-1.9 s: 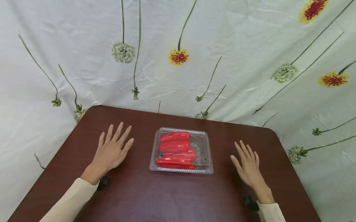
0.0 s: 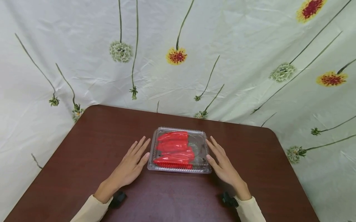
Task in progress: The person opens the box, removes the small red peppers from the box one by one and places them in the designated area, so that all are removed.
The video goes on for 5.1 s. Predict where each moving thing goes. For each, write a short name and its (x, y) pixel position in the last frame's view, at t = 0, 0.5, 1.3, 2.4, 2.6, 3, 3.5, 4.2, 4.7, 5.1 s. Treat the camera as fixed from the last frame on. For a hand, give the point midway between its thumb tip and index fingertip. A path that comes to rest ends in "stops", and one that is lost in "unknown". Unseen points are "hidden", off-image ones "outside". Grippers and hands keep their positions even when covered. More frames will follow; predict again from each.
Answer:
left hand: (143, 147) (147, 150) (146, 154) (151, 159) (152, 160) (151, 162) (150, 164) stops

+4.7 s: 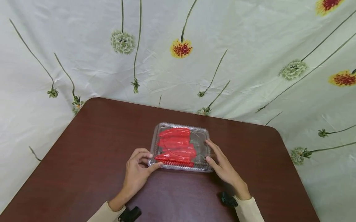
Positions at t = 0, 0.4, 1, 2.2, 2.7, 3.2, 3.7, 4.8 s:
left hand: (151, 160) (151, 162) (150, 163) (148, 163) (146, 157) (146, 156) (148, 153) (148, 154)
right hand: (199, 149) (199, 150) (199, 149) (200, 149) (202, 147) (206, 145) (203, 147) (204, 155)

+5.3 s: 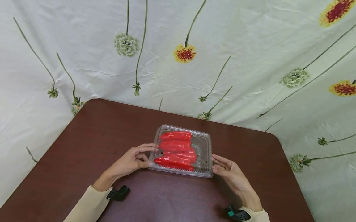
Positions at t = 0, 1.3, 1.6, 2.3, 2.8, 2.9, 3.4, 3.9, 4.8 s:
right hand: (205, 161) (201, 164) (201, 163) (201, 164) (201, 164) (201, 164) (200, 166) stops

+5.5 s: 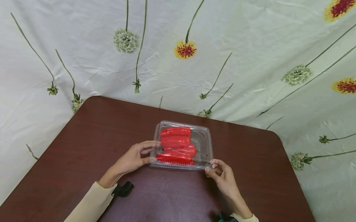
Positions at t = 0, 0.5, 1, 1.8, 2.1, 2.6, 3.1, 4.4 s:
clear plastic clamshell box: (182, 146) (182, 146) (182, 146) (181, 150) (178, 155) stops
small red pepper: (176, 157) (176, 157) (176, 157) (176, 157) (176, 157) (176, 157) (176, 157) (162, 168)
right hand: (200, 166) (202, 167) (203, 163) (203, 158) (201, 155) (181, 156) (164, 160) (154, 166)

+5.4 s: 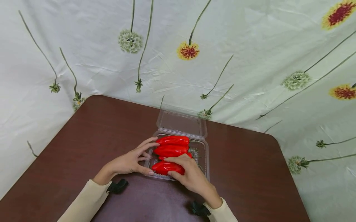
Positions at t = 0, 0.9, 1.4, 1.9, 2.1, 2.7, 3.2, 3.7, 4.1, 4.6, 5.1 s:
small red pepper: (170, 168) (188, 154) (211, 147) (227, 147) (229, 148) (226, 153) (224, 152) stops
right hand: (159, 167) (177, 152) (200, 142) (217, 142) (219, 144) (217, 148) (213, 147) (212, 145) (211, 145) (213, 144) (217, 143)

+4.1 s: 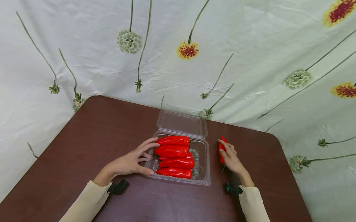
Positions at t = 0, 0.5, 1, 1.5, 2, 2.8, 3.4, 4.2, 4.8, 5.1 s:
right hand: (212, 145) (214, 144) (217, 143) (212, 144) (202, 148) (186, 158) (175, 165) (172, 163) stops

